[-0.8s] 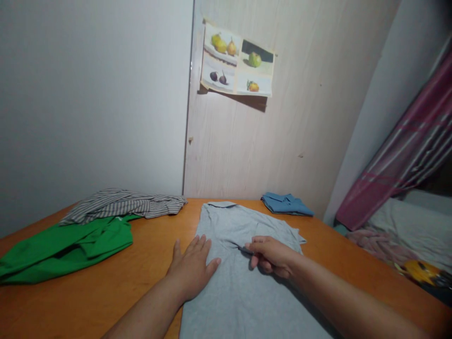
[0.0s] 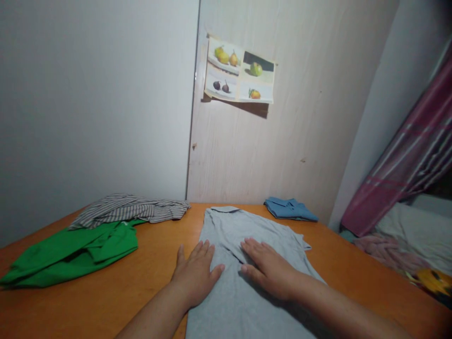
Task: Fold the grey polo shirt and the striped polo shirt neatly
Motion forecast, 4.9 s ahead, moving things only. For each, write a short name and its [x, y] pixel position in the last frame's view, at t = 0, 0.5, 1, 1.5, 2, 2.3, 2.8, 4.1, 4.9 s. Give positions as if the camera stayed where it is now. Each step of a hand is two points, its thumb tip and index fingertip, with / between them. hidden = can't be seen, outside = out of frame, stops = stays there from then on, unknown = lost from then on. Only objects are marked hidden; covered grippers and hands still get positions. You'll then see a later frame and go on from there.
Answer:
grey polo shirt: [244, 279] [244, 277] [243, 272] [242, 272] [243, 274] [244, 278] [246, 283] [269, 271] [260, 254]
right hand: [246, 269]/[242, 249] [240, 243]/[243, 243] [209, 225]/[209, 214] [204, 220]/[207, 216] unknown

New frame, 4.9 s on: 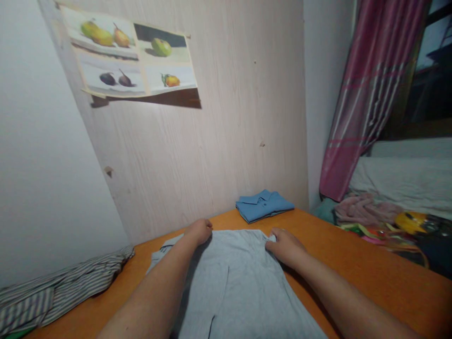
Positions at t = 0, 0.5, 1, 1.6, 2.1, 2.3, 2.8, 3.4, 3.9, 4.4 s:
grey polo shirt: [237, 287] [237, 284] [219, 295] outside outside outside outside outside outside hidden
left hand: [211, 230]/[211, 228] [214, 226]/[215, 228] [215, 226]/[214, 231] [224, 274]/[219, 274] [223, 311]/[228, 284] [220, 317]/[223, 290] [212, 260]/[211, 264] [175, 262]/[172, 260] [172, 277]/[158, 251] outside
right hand: [271, 244]/[272, 244] [264, 235]/[266, 233] [242, 274]/[237, 267] [255, 260]/[250, 249] outside outside unknown

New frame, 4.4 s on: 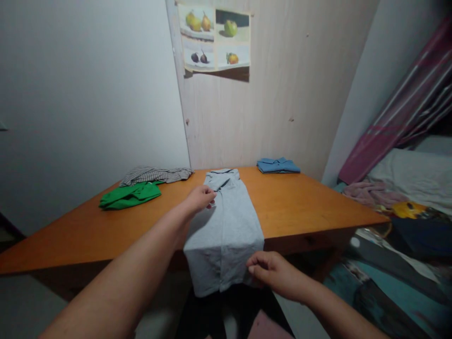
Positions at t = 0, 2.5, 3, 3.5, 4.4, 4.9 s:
grey polo shirt: [224, 231] [225, 237] [226, 228] [227, 222] [222, 208] [219, 200]
left hand: [216, 196]/[214, 199] [226, 224]/[224, 227] [224, 225]/[220, 218] unknown
right hand: [251, 272]/[250, 277] [230, 244]/[237, 253] [232, 225]/[229, 222] [241, 221]/[236, 210] [232, 205]/[231, 210] [226, 204]/[229, 206]

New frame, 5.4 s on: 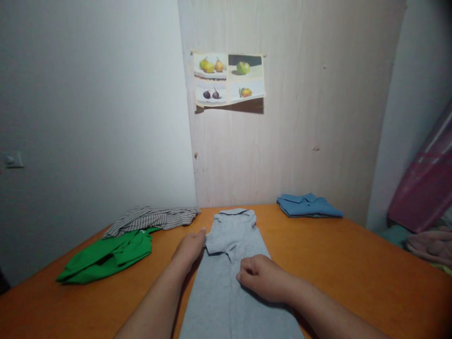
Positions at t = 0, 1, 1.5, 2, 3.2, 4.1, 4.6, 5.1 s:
grey polo shirt: [232, 275] [234, 278] [237, 281] [239, 278] [235, 278] [231, 267] stops
left hand: [207, 232]/[203, 245] [229, 235]/[226, 229] [219, 226]/[216, 223] [231, 231]/[224, 224] [210, 243]/[205, 249] unknown
right hand: [241, 277]/[250, 284] [240, 246]/[243, 241] [250, 240]/[251, 246] [264, 225]/[260, 225] [243, 261]/[241, 263] [243, 259]/[243, 247] stops

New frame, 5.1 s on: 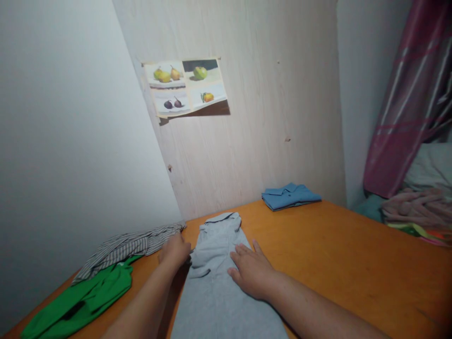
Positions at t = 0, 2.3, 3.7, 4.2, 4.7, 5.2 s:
grey polo shirt: [221, 280] [236, 247] [227, 256] [221, 284] [220, 296] [217, 297]
right hand: [229, 270]/[231, 257] [227, 274]/[231, 270] [229, 276]/[232, 270] [232, 276]/[233, 274] [226, 280]/[223, 275] [217, 304]/[214, 275]

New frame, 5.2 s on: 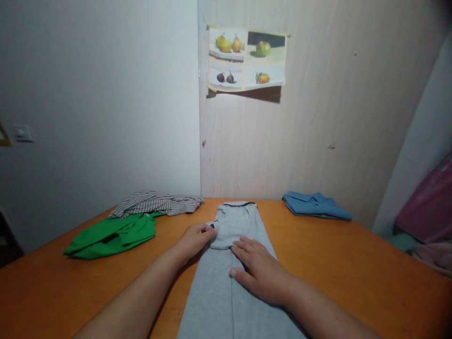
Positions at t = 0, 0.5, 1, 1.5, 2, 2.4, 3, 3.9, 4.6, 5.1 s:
grey polo shirt: [232, 269] [234, 270] [235, 271] [236, 266] [236, 264] [236, 264] [237, 264] [241, 269] [243, 261] [244, 261]
left hand: [218, 231]/[210, 239] [217, 224]/[212, 238] [210, 232]/[213, 231] [222, 251]/[220, 248] [222, 243]/[216, 246] [201, 234]/[202, 237] [220, 242]/[220, 244] [231, 244]/[227, 245] [233, 246]/[231, 238] [233, 246]/[230, 237]
right hand: [233, 275]/[230, 250] [239, 258]/[239, 260] [247, 250]/[244, 250] [247, 251]/[247, 255] [244, 253]/[246, 260] [247, 255]/[247, 258] [262, 237]/[261, 243] [271, 232]/[270, 235] [259, 221]/[259, 223] [263, 220]/[265, 224]

